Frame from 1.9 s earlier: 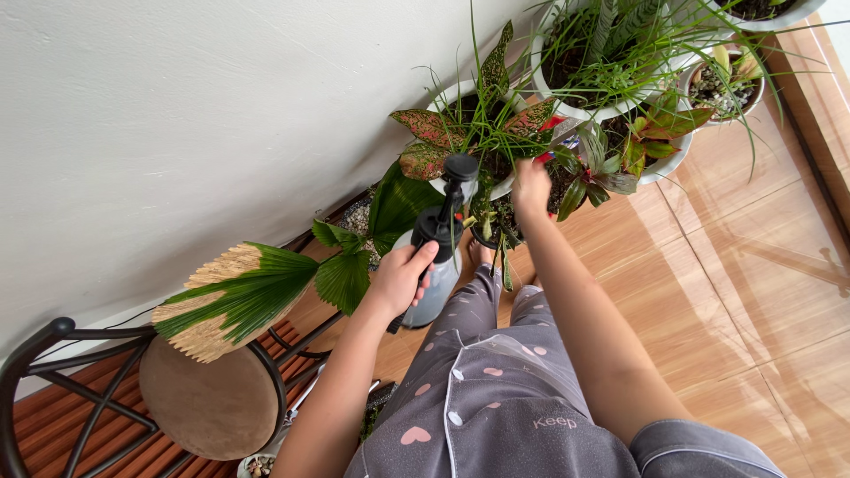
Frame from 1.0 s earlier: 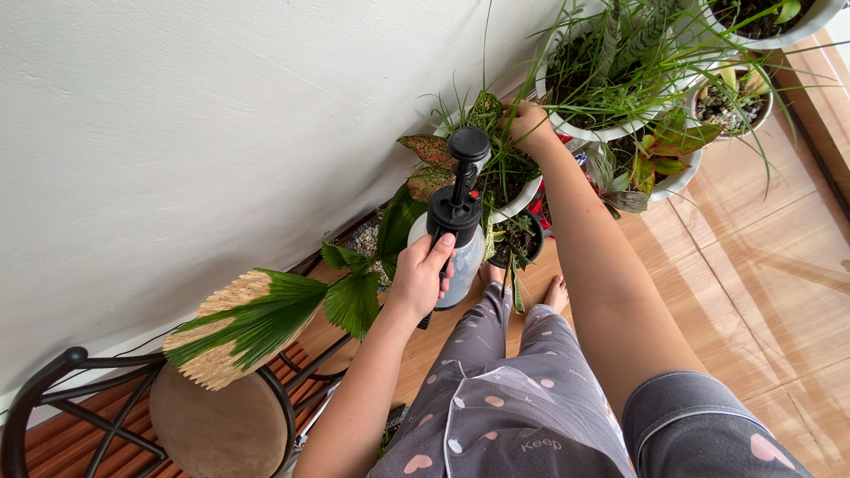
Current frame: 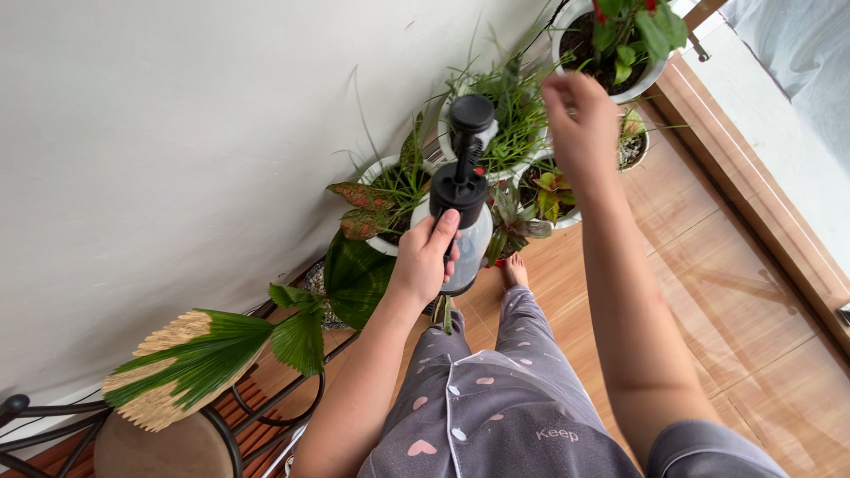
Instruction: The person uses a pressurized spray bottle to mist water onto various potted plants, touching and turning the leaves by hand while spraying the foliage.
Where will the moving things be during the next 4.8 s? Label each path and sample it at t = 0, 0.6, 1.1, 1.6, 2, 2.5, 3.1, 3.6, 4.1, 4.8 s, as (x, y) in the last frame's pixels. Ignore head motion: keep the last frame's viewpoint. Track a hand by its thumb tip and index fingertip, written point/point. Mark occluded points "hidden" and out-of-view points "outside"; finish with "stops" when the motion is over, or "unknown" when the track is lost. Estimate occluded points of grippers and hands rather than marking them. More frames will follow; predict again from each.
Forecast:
translucent pump spray bottle with black top: (457, 212) (496, 198) (513, 202) (544, 175) (539, 183) (538, 191) (646, 140) (742, 65) (796, 19) outside
left hand: (450, 211)/(457, 241) (483, 192)/(495, 217) (509, 196)/(517, 221) (544, 173)/(546, 205) (539, 179)/(540, 211) (538, 184)/(538, 219) (634, 128)/(620, 183) (768, 10)/(723, 83) outside/(766, 66) outside
right hand: (547, 87)/(548, 79) (462, 97)/(455, 86) (462, 82)/(455, 79) (511, 83)/(492, 73) (503, 85)/(498, 75) (506, 82)/(503, 55) outside outside outside outside

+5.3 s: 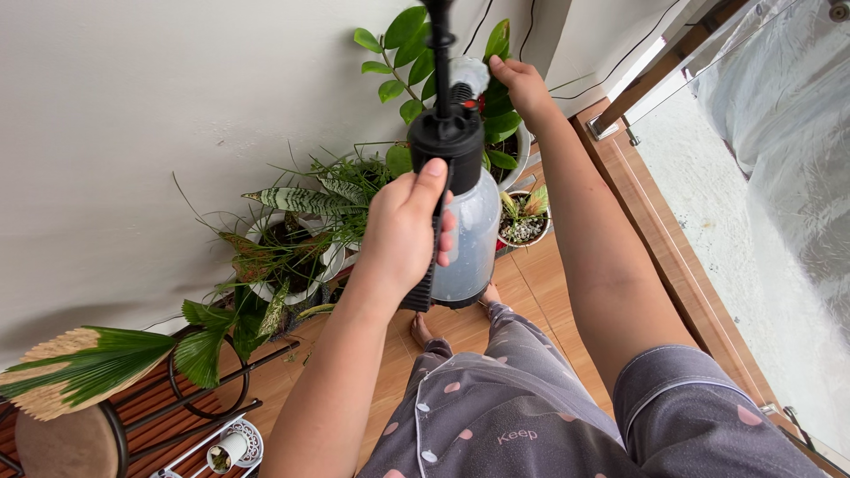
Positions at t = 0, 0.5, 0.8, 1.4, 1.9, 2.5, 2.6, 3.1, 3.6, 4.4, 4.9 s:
translucent pump spray bottle with black top: (454, 186) (399, 173) (390, 178) (438, 213) (438, 217) (398, 339) (427, 321) (421, 352) (426, 352) (453, 298) (440, 301)
left hand: (435, 159)/(448, 204) (334, 141)/(380, 186) (334, 148)/(375, 186) (402, 181)/(425, 227) (442, 267)/(429, 272) (428, 309)/(423, 310) (426, 314)/(420, 311) (436, 350)/(423, 350) (422, 361)/(429, 382) (451, 298)/(459, 317) (438, 303)/(449, 320)
right hand: (496, 61)/(489, 74) (406, 26)/(421, 14) (426, 24)/(430, 32) (464, 37)/(462, 31) (445, 85)/(428, 97) (342, 252)/(338, 222) (364, 279)/(365, 238) (371, 329)/(391, 293) (505, 268)/(498, 270) (479, 222)/(469, 231) (470, 231)/(460, 233)

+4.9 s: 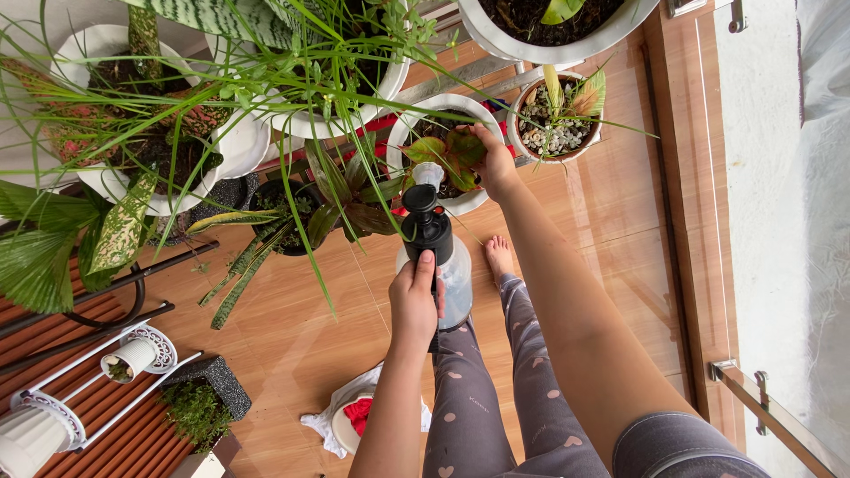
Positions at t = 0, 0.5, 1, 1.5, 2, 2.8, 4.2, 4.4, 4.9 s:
translucent pump spray bottle with black top: (429, 246) (417, 276) (448, 287) (452, 281) (436, 287) (445, 259) (344, 351) (315, 357) (309, 337)
left hand: (425, 251)/(438, 278) (411, 278)/(426, 303) (445, 293)/(455, 319) (456, 293)/(461, 322) (441, 302)/(447, 327) (455, 277)/(459, 300) (372, 384)/(373, 375) (327, 376)/(351, 387) (320, 340)/(340, 364)
right hand: (480, 127)/(462, 129) (477, 135)/(471, 134) (477, 144)/(468, 152) (477, 147)/(470, 151) (477, 146)/(468, 149) (498, 129)/(476, 126) (366, 381)/(358, 328) (350, 180)/(364, 156) (313, 184)/(318, 184)

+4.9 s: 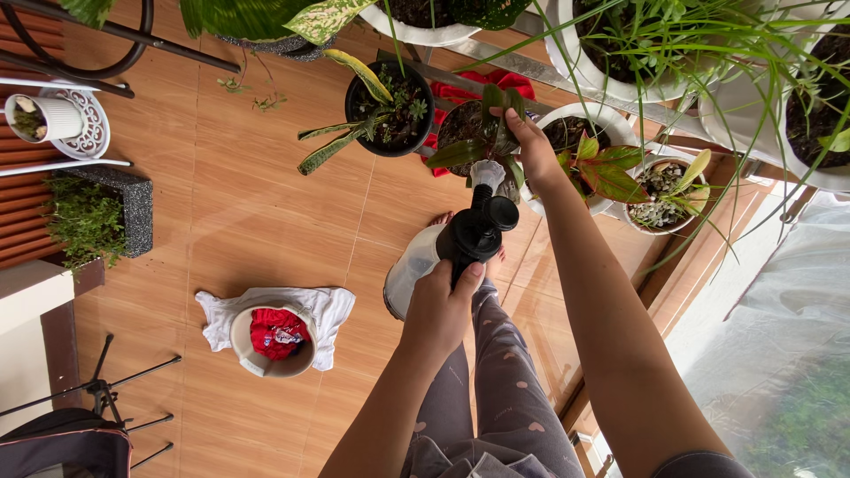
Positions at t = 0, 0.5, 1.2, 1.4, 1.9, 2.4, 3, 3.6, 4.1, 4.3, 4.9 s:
translucent pump spray bottle with black top: (454, 250) (441, 258) (444, 263) (427, 259) (406, 247) (340, 262) (326, 253) (331, 243) (331, 226) (331, 221) (335, 192)
left hand: (478, 261)/(461, 290) (458, 273)/(450, 300) (469, 293)/(453, 294) (452, 293)/(436, 293) (429, 292)/(418, 286) (324, 282)/(348, 306) (315, 275)/(341, 302) (337, 263)/(352, 296) (337, 247)/(353, 278) (334, 243)/(352, 280) (338, 206)/(355, 245)
right hand: (512, 110)/(494, 110) (517, 106)/(494, 109) (505, 132)/(558, 108) (454, 223)/(469, 206) (423, 250)/(434, 259) (362, 146)/(328, 100) (288, 133)/(319, 168) (323, 140)/(333, 162) (335, 129)/(331, 143) (337, 90)/(343, 95) (362, 72)/(358, 89)

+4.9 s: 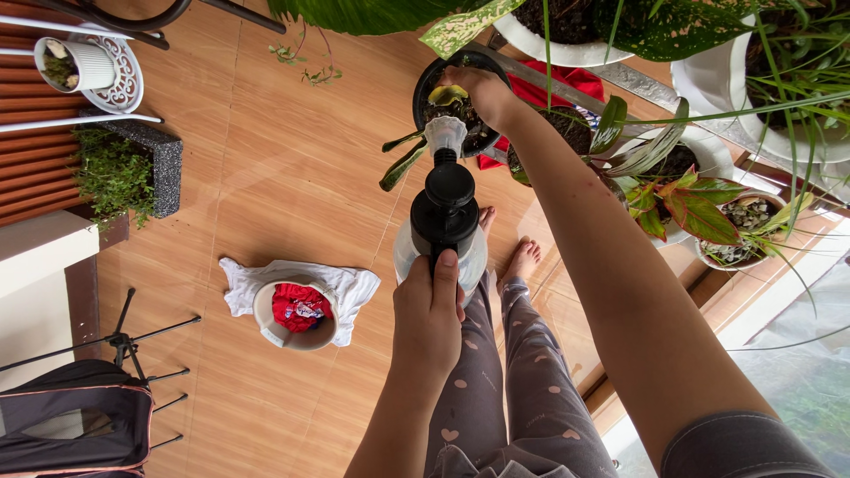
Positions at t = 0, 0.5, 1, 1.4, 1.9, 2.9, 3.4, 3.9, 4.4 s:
translucent pump spray bottle with black top: (442, 228) (462, 241) (631, 317) (834, 436) outside (791, 319) (775, 323) (807, 336) (786, 334)
left hand: (447, 248)/(455, 289) (486, 283)/(467, 290) (559, 373)/(556, 352) (684, 449)/(677, 438) (769, 471)/(743, 425) (792, 332)/(755, 346) (774, 334)/(744, 348) (809, 348)/(771, 361) (788, 348)/(751, 360)
right hand: (452, 67)/(439, 82) (487, 89)/(471, 83) outside outside outside (821, 220)/(780, 208) (769, 225)/(780, 234) (849, 261)/(815, 239) (834, 264)/(797, 241)

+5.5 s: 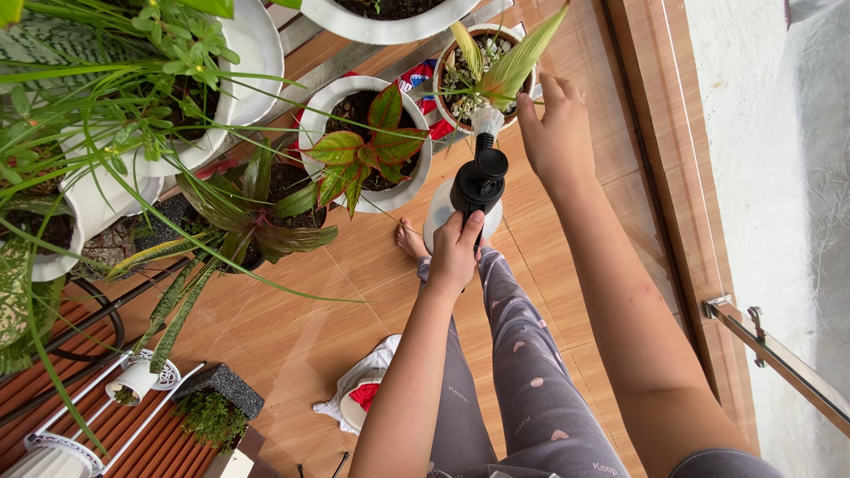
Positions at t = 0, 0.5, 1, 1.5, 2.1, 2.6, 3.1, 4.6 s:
translucent pump spray bottle with black top: (473, 197) (460, 196) (464, 198) (470, 212) (468, 205) (462, 184) (469, 190) (489, 190)
left hand: (479, 209)/(479, 234) (478, 210)/(474, 231) (489, 220)/(473, 226) (496, 248)/(479, 237) (481, 215)/(487, 235) (463, 184)/(475, 203) (470, 191)/(482, 212) (506, 205)/(501, 218)
right hand: (523, 96)/(543, 76) (466, 166)/(485, 158) (475, 152)/(502, 146) (457, 227)/(483, 213) (487, 139)/(490, 142) (560, 131)/(526, 134) (563, 134)/(528, 138) (516, 145)/(522, 127)

